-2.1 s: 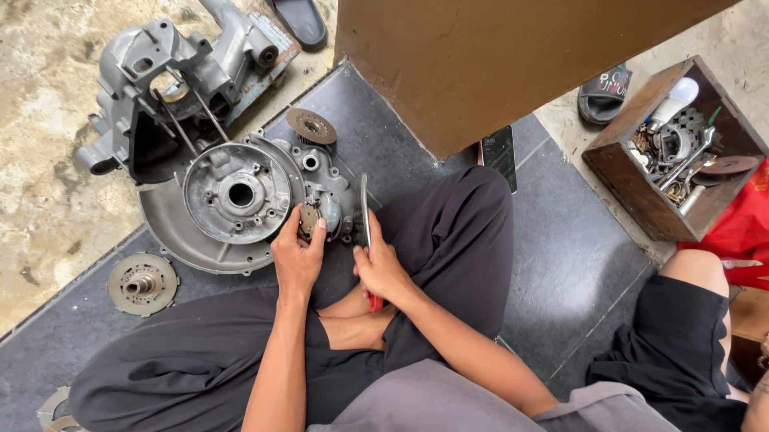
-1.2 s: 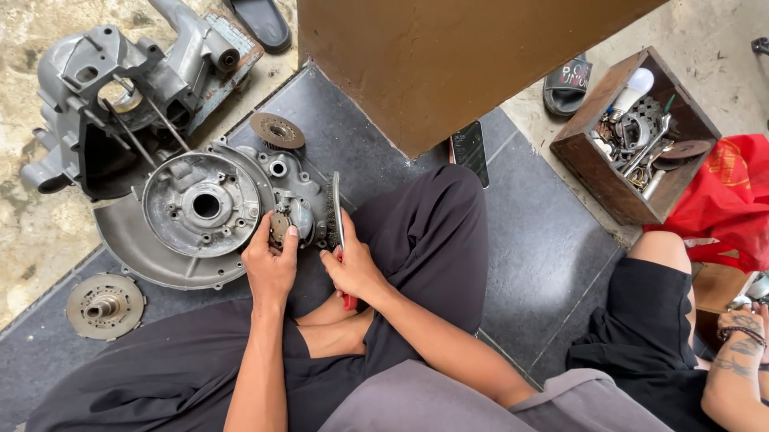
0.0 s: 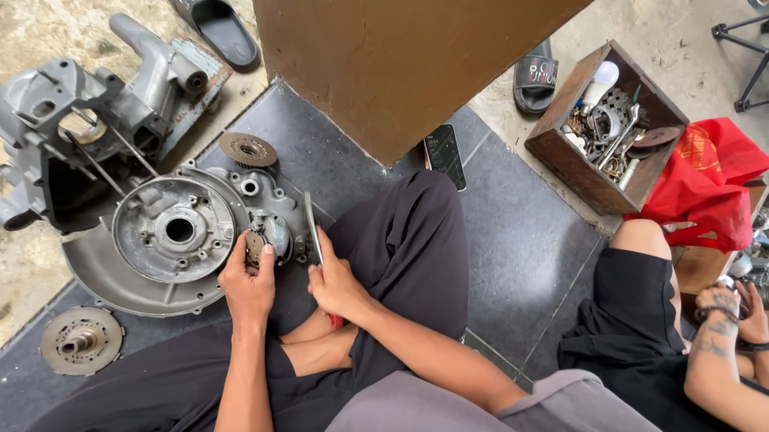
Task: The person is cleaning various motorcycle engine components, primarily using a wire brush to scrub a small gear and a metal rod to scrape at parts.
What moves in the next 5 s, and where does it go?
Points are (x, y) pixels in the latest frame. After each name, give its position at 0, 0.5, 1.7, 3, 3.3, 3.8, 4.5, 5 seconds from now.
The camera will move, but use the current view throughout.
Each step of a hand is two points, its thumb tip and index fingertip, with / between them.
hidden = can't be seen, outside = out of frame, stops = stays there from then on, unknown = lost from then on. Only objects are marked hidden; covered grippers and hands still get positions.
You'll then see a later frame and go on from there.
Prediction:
left hand: (266, 248)/(246, 233) (266, 248)/(246, 233) (264, 246)/(245, 233) (267, 246)/(247, 232) (267, 247)/(246, 232) (269, 248)/(248, 234) (271, 246)/(250, 232) (283, 245)/(249, 229)
right hand: (315, 270)/(319, 228) (315, 275)/(321, 234) (314, 268)/(316, 228) (314, 276)/(317, 234) (310, 277)/(311, 234) (305, 274)/(311, 231) (313, 257)/(312, 240) (319, 264)/(314, 251)

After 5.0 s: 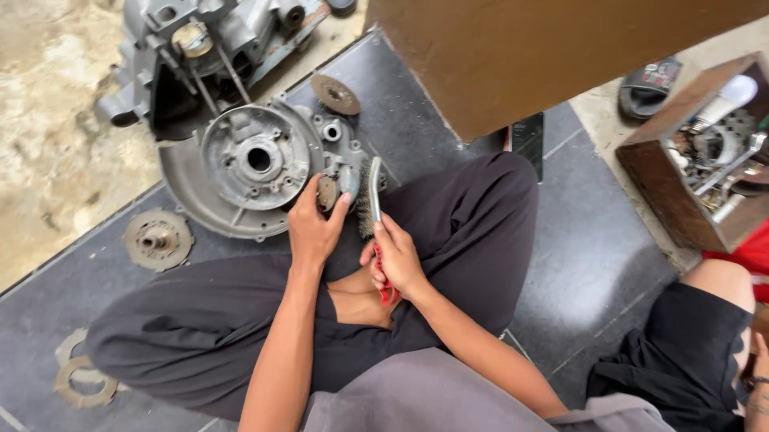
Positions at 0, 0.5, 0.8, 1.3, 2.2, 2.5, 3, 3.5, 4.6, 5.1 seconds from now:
wire brush with red handle: (377, 228) (377, 216) (381, 219) (381, 226) (390, 217) (391, 196) (388, 200) (383, 195) (394, 206) (392, 195)
right hand: (379, 224)/(375, 211) (381, 213)/(375, 203) (382, 219)/(377, 209) (383, 225)/(376, 215) (393, 218)/(385, 205) (392, 201)/(386, 190) (385, 198)/(377, 191) (384, 195)/(375, 192) (389, 203)/(379, 196) (391, 198)/(380, 193)

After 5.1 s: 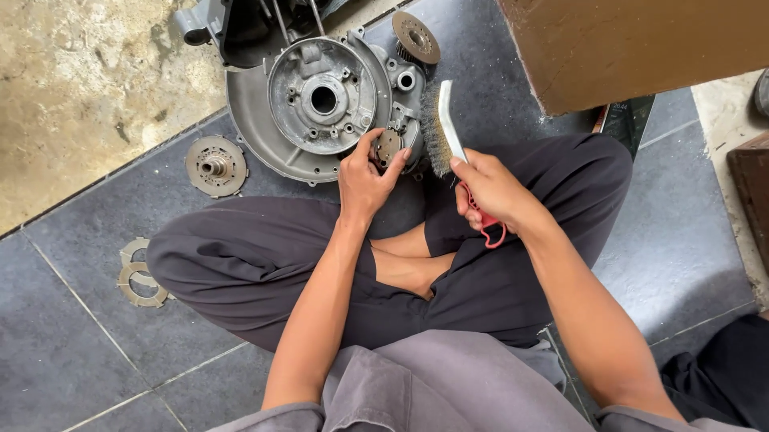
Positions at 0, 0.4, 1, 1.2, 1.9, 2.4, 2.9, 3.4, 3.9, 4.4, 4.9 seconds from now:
wire brush with red handle: (459, 161) (468, 168) (476, 193) (465, 173) (462, 176) (454, 172) (482, 175) (440, 188) (433, 148) (427, 189) (438, 170)
left hand: (406, 151)/(381, 131) (407, 153)/(382, 133) (407, 155)/(382, 135) (407, 155)/(381, 135) (405, 153)/(380, 135) (404, 155)/(380, 137) (404, 154)/(380, 138) (403, 147)/(370, 125) (415, 144)/(383, 119) (417, 145)/(384, 122) (420, 160)/(386, 128)
right hand: (458, 164)/(446, 157) (469, 172)/(459, 178) (476, 196)/(477, 208) (470, 186)/(480, 184) (474, 183)/(484, 195) (466, 186)/(472, 195) (485, 192)/(496, 183) (440, 197)/(451, 167) (428, 174)/(444, 138) (423, 204)/(438, 167) (432, 190)/(447, 151)

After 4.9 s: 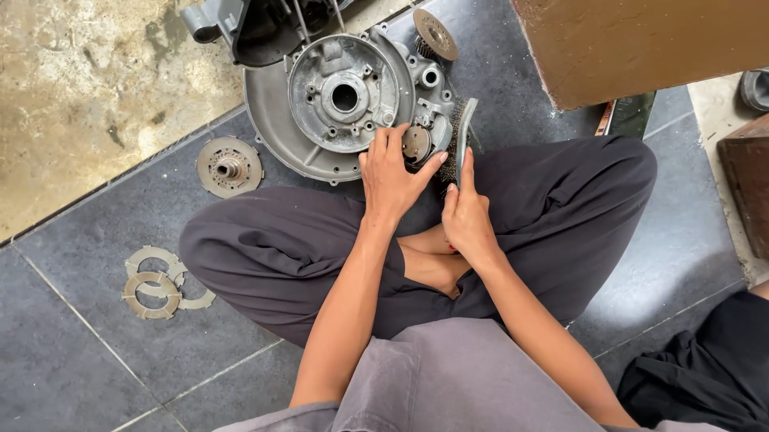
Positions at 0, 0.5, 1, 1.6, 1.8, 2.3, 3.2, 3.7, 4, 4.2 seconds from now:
wire brush with red handle: (460, 168) (476, 165) (477, 163) (469, 180) (453, 198) (439, 176) (439, 192) (448, 205) (446, 180) (449, 221)
left hand: (445, 158)/(408, 127) (445, 165)/(420, 132) (432, 171)/(430, 121) (432, 175)/(416, 126) (428, 177)/(416, 131) (423, 174)/(410, 136) stops
right hand: (454, 188)/(468, 149) (466, 182)/(476, 157) (465, 180)/(479, 156) (460, 206)/(472, 173) (451, 224)/(460, 183) (441, 208)/(445, 165) (445, 218)/(445, 173) (453, 227)/(452, 182) (450, 213)/(451, 168) (457, 242)/(455, 199)

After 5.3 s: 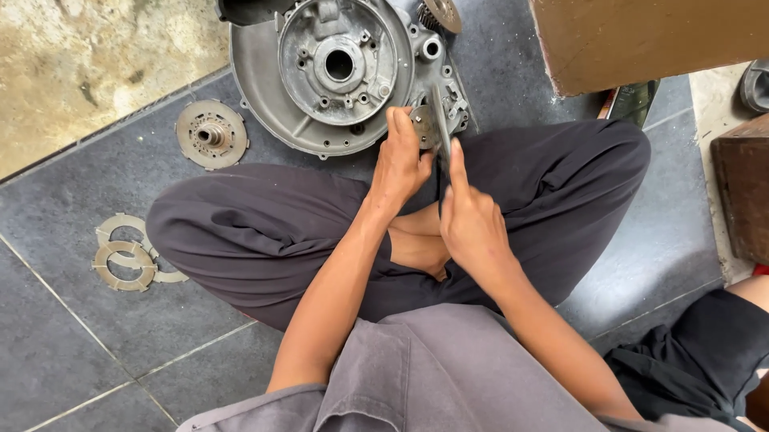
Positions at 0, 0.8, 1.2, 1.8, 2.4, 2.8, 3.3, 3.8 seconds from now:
wire brush with red handle: (447, 162) (447, 192) (447, 188) (444, 182) (466, 163) stops
left hand: (425, 150)/(413, 107) (425, 153)/(412, 109) (424, 155)/(414, 111) (424, 153)/(414, 109) (442, 150)/(412, 109) (437, 155)/(423, 100) (437, 158)/(408, 122) (425, 157)/(407, 111)
right hand: (452, 190)/(455, 141) (454, 215)/(454, 167) (455, 216)/(455, 168) (454, 211)/(454, 164) (466, 191)/(474, 146) (461, 195)/(468, 149) (468, 191)/(475, 149) (463, 196)/(475, 150)

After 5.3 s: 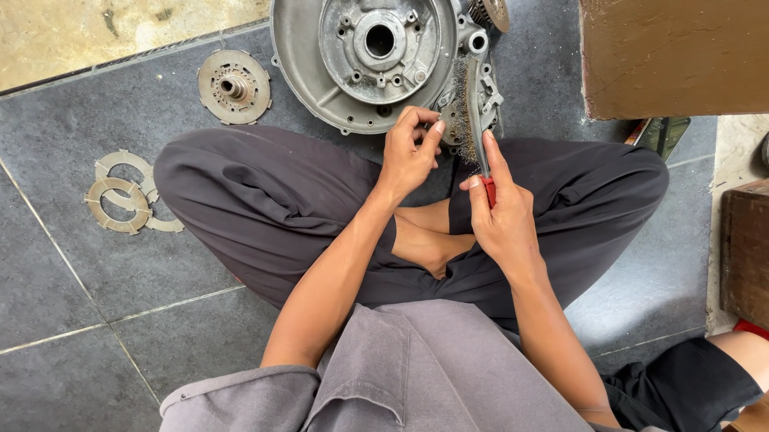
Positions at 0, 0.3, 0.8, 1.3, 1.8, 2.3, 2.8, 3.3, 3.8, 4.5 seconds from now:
wire brush with red handle: (479, 146) (478, 155) (471, 184) (468, 189) (469, 190) (469, 189) (467, 180) (464, 169) (495, 205) (472, 186)
left hand: (438, 123)/(439, 119) (438, 119)/(437, 116) (440, 127)/(446, 111) (436, 124)/(437, 106) stops
right hand: (475, 182)/(486, 134) (474, 183)/(485, 139) (475, 207)/(481, 166) (473, 205)/(475, 162) (475, 208)/(476, 165) (475, 209)/(477, 167) (473, 200)/(476, 158) (470, 192)/(472, 147) (491, 229)/(503, 185) (483, 205)/(480, 164)

